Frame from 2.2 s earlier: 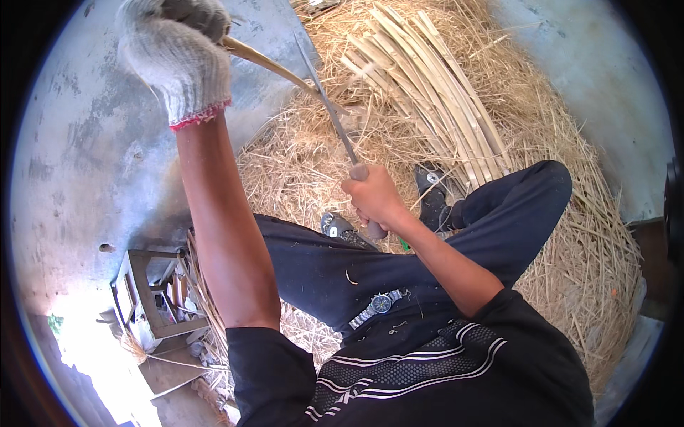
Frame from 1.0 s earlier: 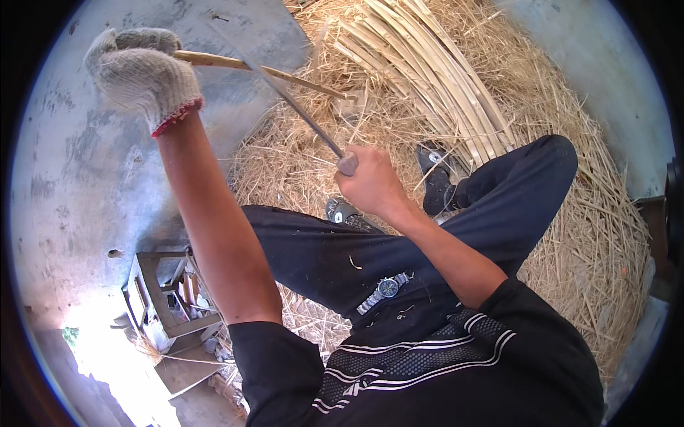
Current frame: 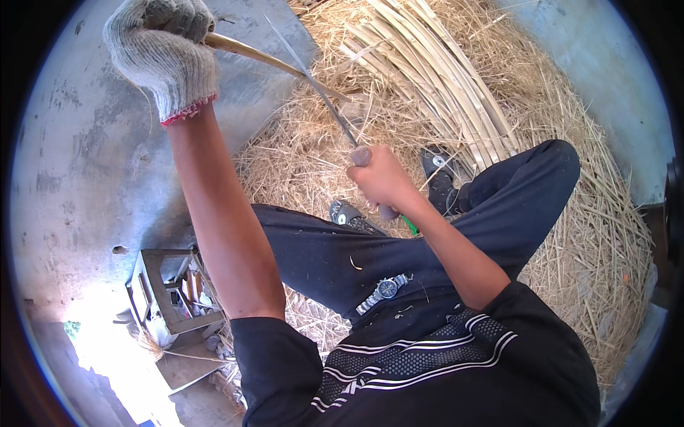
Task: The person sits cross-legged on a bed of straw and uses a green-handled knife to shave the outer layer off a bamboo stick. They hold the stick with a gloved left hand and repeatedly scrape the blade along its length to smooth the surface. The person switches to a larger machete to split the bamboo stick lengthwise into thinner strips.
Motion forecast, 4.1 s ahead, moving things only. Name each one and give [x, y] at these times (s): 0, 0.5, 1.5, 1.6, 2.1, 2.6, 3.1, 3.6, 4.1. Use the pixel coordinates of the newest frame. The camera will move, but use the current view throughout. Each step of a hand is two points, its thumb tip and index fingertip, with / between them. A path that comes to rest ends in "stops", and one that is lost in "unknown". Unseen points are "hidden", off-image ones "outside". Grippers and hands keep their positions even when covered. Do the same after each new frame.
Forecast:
bamboo strip: [276, 63] [274, 64] [266, 64] [264, 63] [258, 52] [266, 47] [269, 37] stops
machete with a grey-brown handle: [337, 116] [342, 124] [354, 129] [351, 127] [332, 112] [364, 109] [366, 119] [365, 102] [364, 117]
left hand: [156, 0]/[154, 31] outside/[157, 28] [138, 24]/[140, 47] [139, 20]/[141, 44] [137, 7]/[147, 22] outside/[162, 5] outside outside outside
right hand: [354, 171]/[360, 178] [360, 173]/[367, 176] [378, 163]/[368, 157] [376, 161]/[366, 156] [353, 159]/[365, 162] [387, 140]/[394, 172] [375, 146]/[384, 157] [398, 123]/[403, 154] [375, 143]/[389, 157]

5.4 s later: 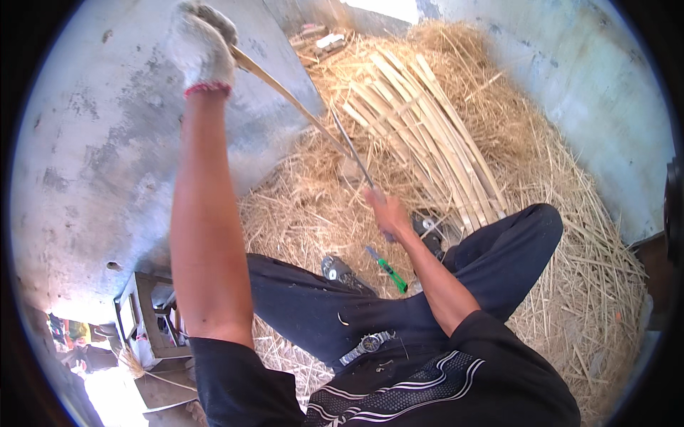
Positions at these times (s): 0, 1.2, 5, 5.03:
bamboo strip: [279, 88] [296, 87] [262, 105] [260, 104]
machete with a grey-brown handle: [360, 165] [366, 174] [321, 168] [316, 164]
left hand: outside/[200, 25] outside/[212, 7] [161, 10]/[168, 35] [159, 11]/[167, 36]
right hand: [368, 194]/[374, 202] [370, 197]/[382, 214] [342, 198]/[353, 225] [338, 197]/[349, 225]

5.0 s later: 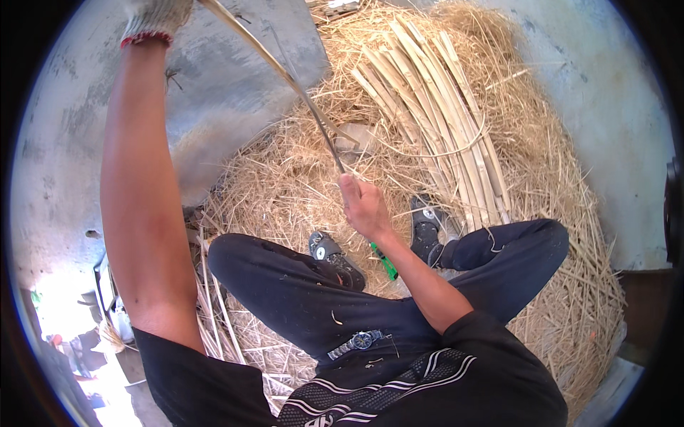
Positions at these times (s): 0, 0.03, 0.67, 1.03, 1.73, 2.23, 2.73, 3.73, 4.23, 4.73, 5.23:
bamboo strip: [267, 57] [265, 56] [279, 56] [281, 58] [265, 80] [244, 91] [252, 95] [248, 111] [248, 114] [245, 112] [261, 94]
machete with a grey-brown handle: [327, 139] [322, 133] [304, 126] [333, 141] [317, 155] [284, 154] [286, 163] [301, 170] [297, 168] [306, 167] [321, 180]
right hand: [348, 176]/[354, 207] [344, 176]/[351, 207] [320, 177]/[331, 212] [339, 180]/[345, 221] [317, 191]/[320, 221] [288, 196]/[297, 213] [311, 202]/[317, 229] [315, 211]/[330, 238] [317, 211]/[327, 231] [324, 204]/[332, 221] [332, 211]/[345, 230]

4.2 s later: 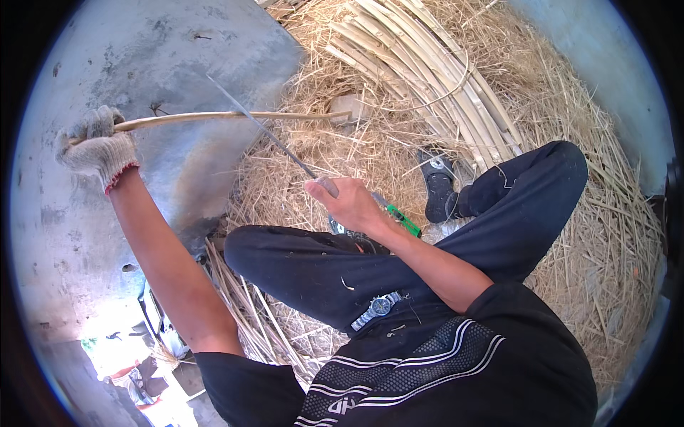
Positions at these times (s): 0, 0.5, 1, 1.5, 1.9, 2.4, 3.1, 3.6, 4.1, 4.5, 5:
bamboo strip: [219, 114] [216, 113] [225, 94] [214, 108] [221, 115] [216, 108] [209, 101] [222, 110] [228, 106] [226, 95] [214, 89]
machete with a grey-brown handle: [284, 149] [296, 147] [316, 155] [304, 146] [345, 145] [355, 85] [274, 153] [298, 141] [333, 131] [288, 129] [281, 124]
left hand: [71, 129]/[82, 147] [63, 122]/[77, 137] [68, 92]/[79, 107] [74, 130]/[87, 134] [78, 146]/[90, 152] [74, 129]/[87, 138] [69, 118]/[83, 122] [75, 141]/[86, 141] [73, 140]/[87, 139] [91, 115]/[99, 115] [109, 76]/[116, 100]
right hand: [311, 183]/[330, 202] [320, 176]/[336, 191] [333, 182]/[353, 198] [341, 180]/[348, 193] [377, 180]/[416, 194] [375, 148]/[400, 171] [286, 176]/[306, 195] [308, 164]/[322, 188] [337, 151]/[343, 175] [309, 163]/[332, 186] [300, 163]/[327, 187]

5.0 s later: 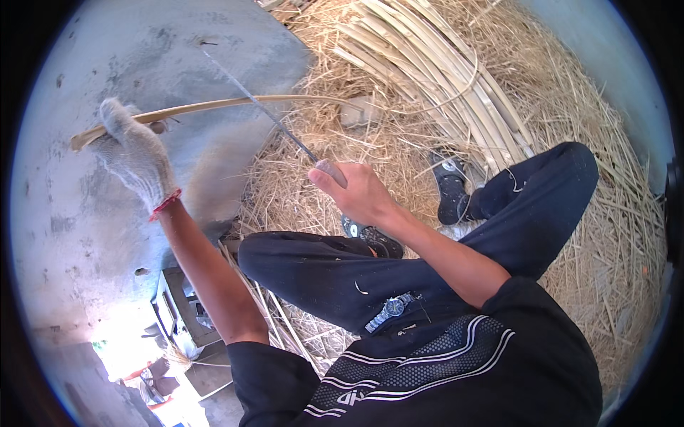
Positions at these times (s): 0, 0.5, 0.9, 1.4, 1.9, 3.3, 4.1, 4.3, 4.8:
bamboo strip: [220, 104] [215, 128] [225, 127] [231, 124] [230, 108] [225, 98] [206, 108] [192, 99] [200, 101]
machete with a grey-brown handle: [290, 136] [286, 148] [315, 141] [319, 141] [349, 140] [300, 143] [313, 131] [317, 124] [274, 136]
left hand: [113, 97]/[122, 119] [116, 119]/[133, 129] [118, 126]/[132, 134] [120, 122]/[134, 131] [129, 86]/[142, 102] [137, 66]/[146, 75] [100, 102]/[145, 121] [104, 77]/[139, 86] [44, 110]/[75, 116]
right hand: [310, 174]/[338, 195] [305, 181]/[311, 188] [320, 169]/[334, 190] [328, 166]/[340, 185] [358, 160]/[372, 184] [313, 179]/[338, 201] [329, 164]/[347, 195] [340, 157]/[357, 194] [310, 185]/[334, 206]

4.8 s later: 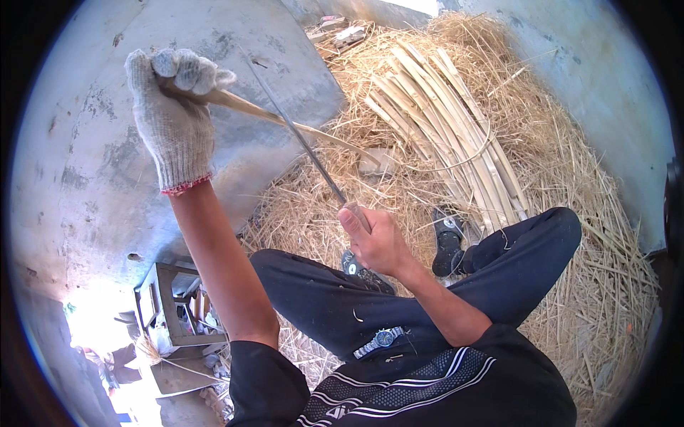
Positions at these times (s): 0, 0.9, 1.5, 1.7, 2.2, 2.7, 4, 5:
bamboo strip: [280, 120] [278, 144] [270, 155] [268, 151] [284, 146] [285, 138] [289, 151] [288, 125]
machete with a grey-brown handle: [318, 165] [350, 181] [321, 193] [320, 193] [364, 180] [372, 177] [340, 186] [353, 152]
left hand: [135, 55]/[167, 81] [126, 109]/[140, 154] [130, 134]/[144, 141] [133, 121]/[145, 134] [129, 107]/[142, 145] [136, 94]/[139, 133] [148, 113]/[151, 147] [154, 77]/[170, 105]
right hand: [341, 213]/[353, 235] [349, 214]/[355, 236] [328, 224]/[340, 247] [336, 219]/[352, 244] [367, 198]/[380, 227] [371, 202]/[379, 220] [352, 207]/[361, 229] [361, 182]/[369, 213]

